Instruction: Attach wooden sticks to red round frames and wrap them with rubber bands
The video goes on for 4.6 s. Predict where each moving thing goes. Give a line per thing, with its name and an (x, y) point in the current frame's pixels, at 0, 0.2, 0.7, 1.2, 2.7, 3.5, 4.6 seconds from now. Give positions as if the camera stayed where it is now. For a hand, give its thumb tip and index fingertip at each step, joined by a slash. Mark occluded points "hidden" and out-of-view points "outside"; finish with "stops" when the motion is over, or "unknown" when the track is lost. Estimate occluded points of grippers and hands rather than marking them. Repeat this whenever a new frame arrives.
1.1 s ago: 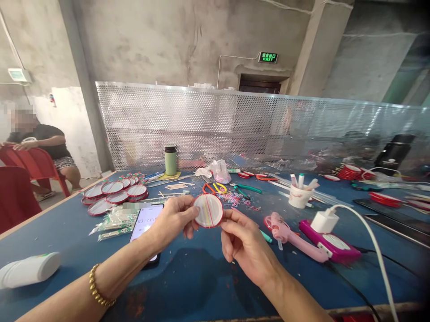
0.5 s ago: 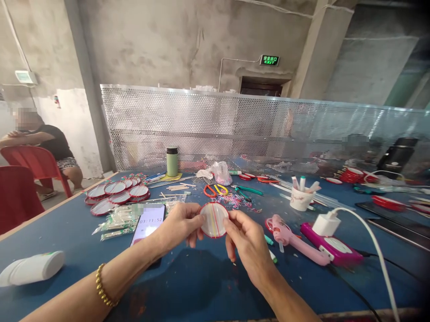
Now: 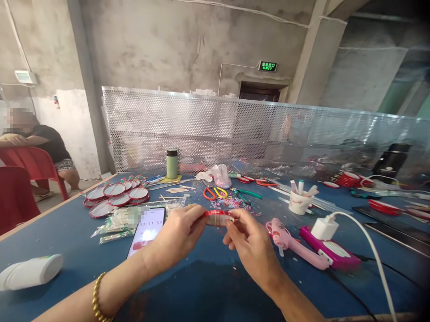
red round frame with patterned face and white back: (218, 217) (222, 220) (224, 229) (230, 237) (227, 242) stops
left hand: (206, 218)/(204, 226) (202, 224)/(212, 215) (205, 230)/(215, 220) (222, 257)/(235, 248) (226, 266)/(229, 245) (224, 270)/(224, 240) (225, 266)/(227, 253)
right hand: (228, 220)/(225, 219) (237, 221)/(230, 207) (228, 211)/(220, 213) (232, 217)/(225, 221) (228, 222)/(221, 226) stops

